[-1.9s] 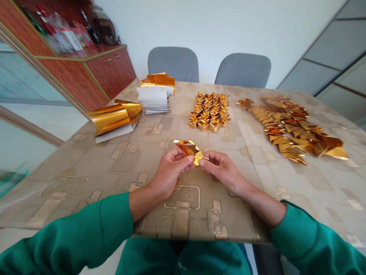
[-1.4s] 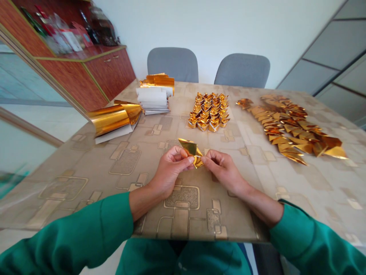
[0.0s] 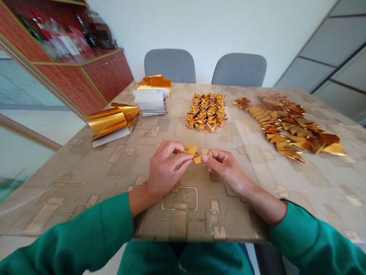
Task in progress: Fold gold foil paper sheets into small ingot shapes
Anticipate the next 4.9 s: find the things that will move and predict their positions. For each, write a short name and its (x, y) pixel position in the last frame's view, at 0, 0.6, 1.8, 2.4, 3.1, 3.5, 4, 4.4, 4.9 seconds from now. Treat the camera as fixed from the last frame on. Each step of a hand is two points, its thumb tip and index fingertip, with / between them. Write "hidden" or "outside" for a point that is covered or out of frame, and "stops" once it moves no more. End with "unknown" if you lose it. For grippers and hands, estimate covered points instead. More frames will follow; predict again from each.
folded gold foil ingot: (193, 154) (191, 160) (194, 162) (196, 162) (193, 155) stops
left hand: (191, 161)/(194, 158) (191, 156)/(186, 157) (190, 159)/(186, 156) (192, 160)/(188, 159) (194, 160)/(186, 161) (196, 162)/(190, 162) (197, 162)/(192, 159) (195, 159)/(193, 154) (196, 162)/(193, 159)
right hand: (203, 156)/(209, 168) (200, 168)/(192, 168) (198, 168)/(192, 164) (197, 171)/(190, 170) (196, 162)/(199, 162) (198, 157)/(204, 161) (197, 159)/(202, 161) (198, 160)/(204, 162) (195, 163)/(198, 165)

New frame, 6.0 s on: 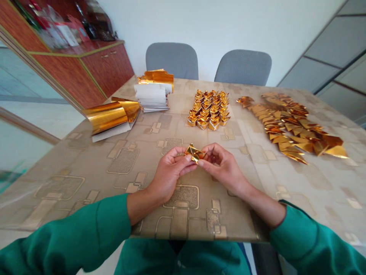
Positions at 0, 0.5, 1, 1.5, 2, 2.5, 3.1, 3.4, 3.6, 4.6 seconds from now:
folded gold foil ingot: (195, 154) (196, 155) (196, 157) (197, 156) (197, 155) (197, 156) (198, 156) (198, 155) (198, 155) (202, 150)
right hand: (199, 160)/(203, 157) (199, 161)/(203, 161) (200, 162)/(202, 163) (201, 160)/(205, 157) (197, 163)/(203, 168) (204, 154)/(206, 165) (202, 155)/(204, 164) (199, 162)/(205, 171) (200, 160)/(203, 169) (206, 152)/(210, 157)

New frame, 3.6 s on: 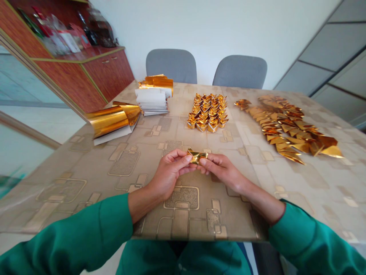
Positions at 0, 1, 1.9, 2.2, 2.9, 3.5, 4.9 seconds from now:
folded gold foil ingot: (197, 157) (201, 151) (202, 162) (202, 168) (205, 167) (201, 170) (196, 172)
left hand: (195, 157)/(190, 160) (192, 153)/(191, 157) (200, 163)/(198, 164) (201, 167)/(202, 169) (200, 167)/(198, 169) (198, 169)/(194, 168) (202, 168)/(195, 163)
right hand: (199, 161)/(203, 170) (206, 153)/(209, 158) (210, 152)/(202, 164) (205, 162)/(209, 172) (209, 161)/(214, 168) (207, 162)/(209, 171) (201, 168)/(207, 174)

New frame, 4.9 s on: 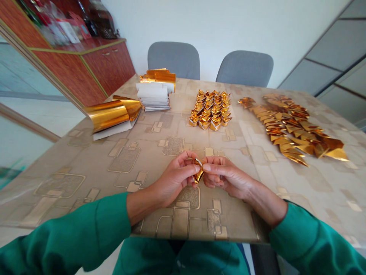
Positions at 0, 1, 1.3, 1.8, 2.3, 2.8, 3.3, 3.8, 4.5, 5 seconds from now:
folded gold foil ingot: (198, 171) (207, 167) (205, 162) (203, 159) (208, 166) (206, 168) (200, 164) (198, 166) (202, 151) (230, 128)
left hand: (204, 168)/(197, 162) (204, 166)/(200, 161) (202, 163)/(200, 157) (201, 164)/(201, 157) (202, 163)/(202, 164) (202, 164)/(202, 165) (197, 155)/(202, 161) (201, 163)/(196, 161) (203, 158)/(196, 152) (200, 159)/(199, 154)
right hand: (204, 167)/(209, 174) (206, 166)/(208, 170) (207, 161)/(206, 165) (212, 158)/(205, 156) (209, 164)/(207, 164) (205, 166)/(206, 166) (208, 160)/(214, 170) (205, 165)/(210, 173) (208, 155)/(207, 151) (235, 131)/(231, 126)

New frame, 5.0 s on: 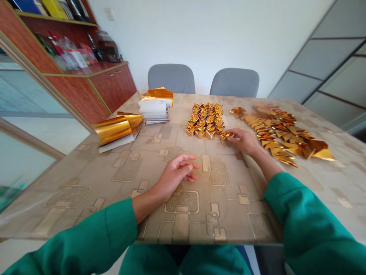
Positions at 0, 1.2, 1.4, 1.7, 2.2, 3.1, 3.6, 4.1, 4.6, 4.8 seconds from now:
gold foil sheet with white back: (113, 130) (112, 127) (110, 128) (110, 127) (115, 132) (201, 163) (204, 172) (200, 170) (198, 164) (198, 164)
left hand: (196, 165)/(195, 160) (120, 142)/(124, 136) (113, 142)/(112, 147) (116, 140)/(107, 148) (115, 135)/(114, 129) (185, 159)/(178, 141) (189, 173)/(195, 170) (191, 182)/(193, 182) (186, 176)/(189, 164) (190, 178)/(195, 162)
right hand: (228, 138)/(225, 134) (224, 143)/(226, 142) (218, 147)/(219, 147) (217, 149)/(217, 149) (218, 151)/(216, 150) (211, 157)/(212, 141) (214, 166)/(210, 167) (210, 192)/(204, 179) (212, 164)/(213, 169) (211, 165)/(215, 169)

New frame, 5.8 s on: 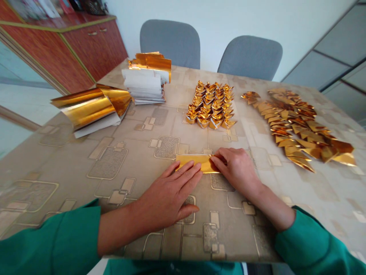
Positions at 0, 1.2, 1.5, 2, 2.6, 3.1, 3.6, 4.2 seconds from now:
gold foil sheet with white back: (199, 163) (202, 164) (201, 165) (201, 164) (197, 160) (196, 162) (193, 163) (191, 164)
left hand: (197, 209)/(203, 174) (197, 206)/(202, 175) (181, 207)/(189, 175) (176, 188)/(182, 176) (180, 170)/(176, 174) (181, 174)/(180, 174) (178, 172)/(173, 174) (176, 172)/(171, 176)
right hand: (213, 157)/(217, 163) (214, 188)/(212, 175) (215, 187)/(212, 176) (228, 185)/(224, 175) (191, 176)/(196, 175) (199, 174)/(200, 177) (196, 172)/(201, 177) (195, 171)/(199, 178)

